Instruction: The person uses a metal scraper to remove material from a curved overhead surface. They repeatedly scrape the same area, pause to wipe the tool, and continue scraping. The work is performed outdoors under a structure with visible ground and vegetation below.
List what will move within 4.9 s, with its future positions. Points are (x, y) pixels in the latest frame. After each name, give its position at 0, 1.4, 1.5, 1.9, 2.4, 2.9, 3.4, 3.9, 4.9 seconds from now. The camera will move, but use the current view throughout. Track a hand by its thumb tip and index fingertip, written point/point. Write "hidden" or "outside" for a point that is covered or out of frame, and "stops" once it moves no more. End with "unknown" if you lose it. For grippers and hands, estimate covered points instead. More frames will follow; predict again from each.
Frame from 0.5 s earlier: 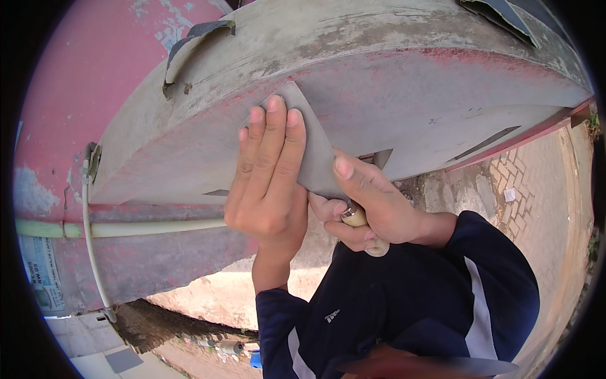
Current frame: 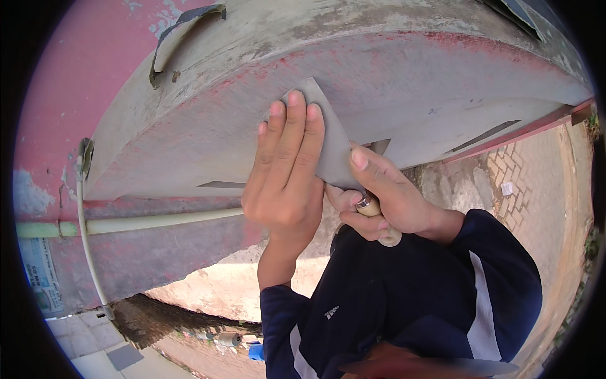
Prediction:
metal scraper with wooden handle: (339, 161) (328, 149) (339, 159) (357, 154) (440, 180) (415, 155) (421, 161) (385, 149) (427, 122)
left hand: (303, 142)/(310, 102) (286, 133)/(297, 90) (298, 137)/(307, 94) (352, 134)/(318, 103) (436, 135)/(432, 96) (214, 177)/(202, 183) (391, 174)/(396, 161) (387, 196)/(381, 173) (416, 184)/(410, 164)
right hand: (354, 148)/(305, 146) (352, 132)/(307, 169) (348, 138)/(301, 148) (371, 141)/(331, 142) (416, 164)/(415, 178) (420, 152)/(419, 164) (423, 170)/(412, 179) (388, 151)/(373, 165) (438, 127)/(411, 148)

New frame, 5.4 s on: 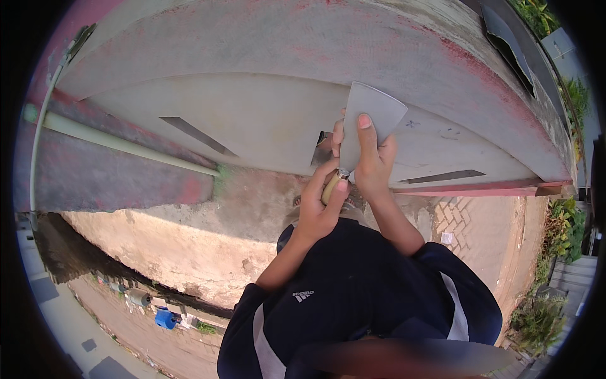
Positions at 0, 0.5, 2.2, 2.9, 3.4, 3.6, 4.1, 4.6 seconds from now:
metal scraper with wooden handle: (358, 142) (357, 135) (346, 138) stops
left hand: (342, 183)/(343, 161) (344, 175)/(344, 159) (337, 188)/(336, 171) (339, 180)/(339, 162) (334, 182)/(335, 167) (333, 177)/(335, 163) stops
right hand: (363, 115)/(341, 120) (363, 99)/(343, 104) (347, 108)/(330, 119) (348, 99)/(332, 107) (346, 101)/(327, 115) (346, 98)/(327, 110) (347, 104)/(327, 114) (349, 106)/(330, 114)

